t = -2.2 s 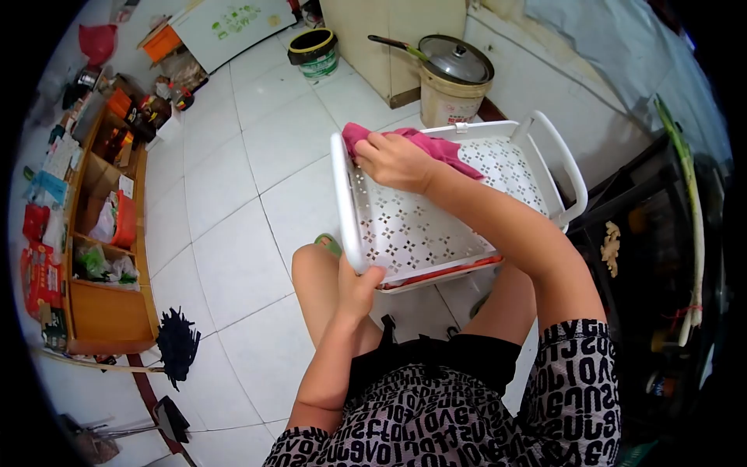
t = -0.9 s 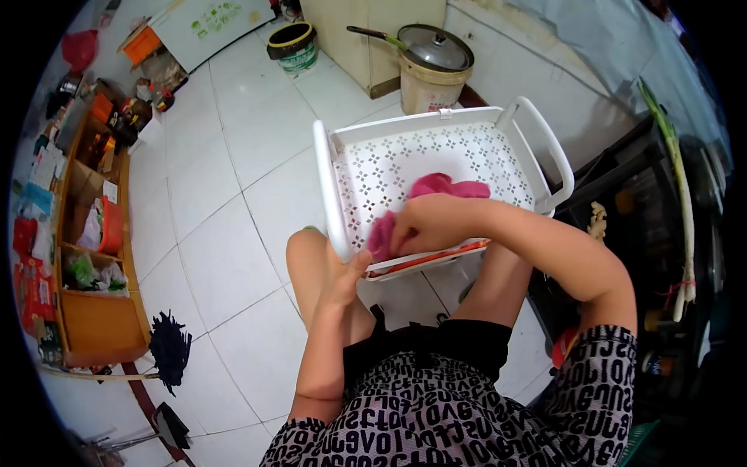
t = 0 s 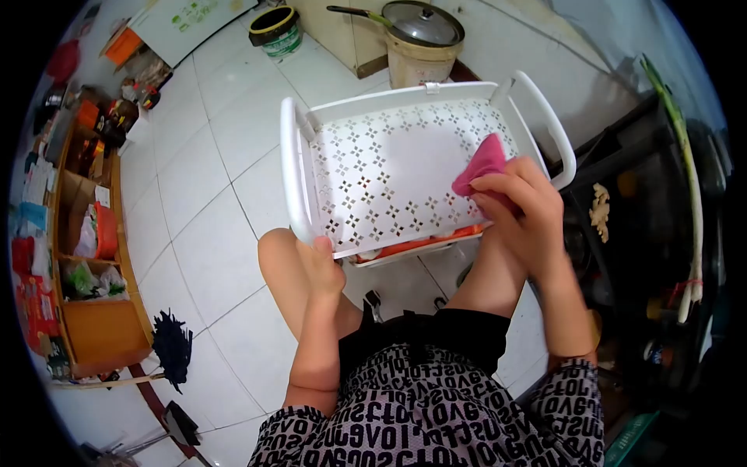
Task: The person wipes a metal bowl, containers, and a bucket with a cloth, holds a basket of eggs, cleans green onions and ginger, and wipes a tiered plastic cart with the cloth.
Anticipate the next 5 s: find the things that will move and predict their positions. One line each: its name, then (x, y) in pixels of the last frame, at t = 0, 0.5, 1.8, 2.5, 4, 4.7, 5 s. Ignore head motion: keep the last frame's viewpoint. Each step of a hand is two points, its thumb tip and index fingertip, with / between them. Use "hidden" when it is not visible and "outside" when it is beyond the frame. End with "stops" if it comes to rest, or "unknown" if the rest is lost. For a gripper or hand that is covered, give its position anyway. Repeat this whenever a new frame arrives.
white tiered plastic cart: (414, 173) (430, 169) (428, 149) (451, 159) (446, 204) (416, 88) (403, 107)
pink cleaning cloth: (484, 173) (481, 196) (390, 205) (348, 219) (547, 284) (429, 191) (447, 185)
left hand: (324, 240)/(331, 204) (343, 244)/(333, 213) (387, 226)/(354, 197) (386, 232)/(352, 193) (299, 186)/(306, 138) (372, 174)/(372, 163) (360, 210)/(392, 224)
right hand: (478, 204)/(480, 187) (467, 216)/(471, 189) (313, 246)/(314, 237) (339, 247)/(363, 242) (559, 270)/(578, 269) (443, 194)/(467, 190) (454, 156)/(473, 158)

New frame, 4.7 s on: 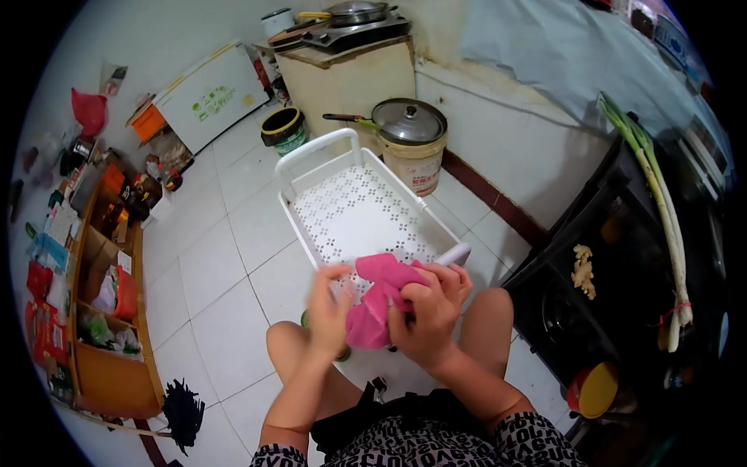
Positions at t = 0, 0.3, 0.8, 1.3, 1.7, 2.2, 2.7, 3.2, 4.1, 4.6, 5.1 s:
white tiered plastic cart: (364, 222) (366, 230) (370, 236) (365, 237) (361, 245) (352, 239) (339, 233) (353, 261) (356, 271) (348, 273) (347, 277)
pink cleaning cloth: (378, 298) (394, 291) (394, 307) (371, 301) (437, 259) (325, 316) (453, 257) (395, 298) (371, 222) (349, 221) (375, 223)
left hand: (347, 283)/(347, 274) (333, 312)/(367, 320) (344, 311)/(363, 317) (345, 306)/(361, 316) (342, 310)/(354, 320) (278, 297)/(305, 305) (345, 319)/(346, 312) (395, 358)/(393, 345) (309, 266)/(315, 222) stops
right hand: (391, 298)/(405, 294) (398, 269)/(414, 268) (385, 315)/(401, 303) (382, 324)/(383, 311) (439, 291)/(436, 272) (327, 333)/(326, 315) (454, 268)/(458, 248) (396, 298)/(403, 312) (340, 188)/(348, 178) (327, 184)/(336, 179) (351, 184)/(359, 179)

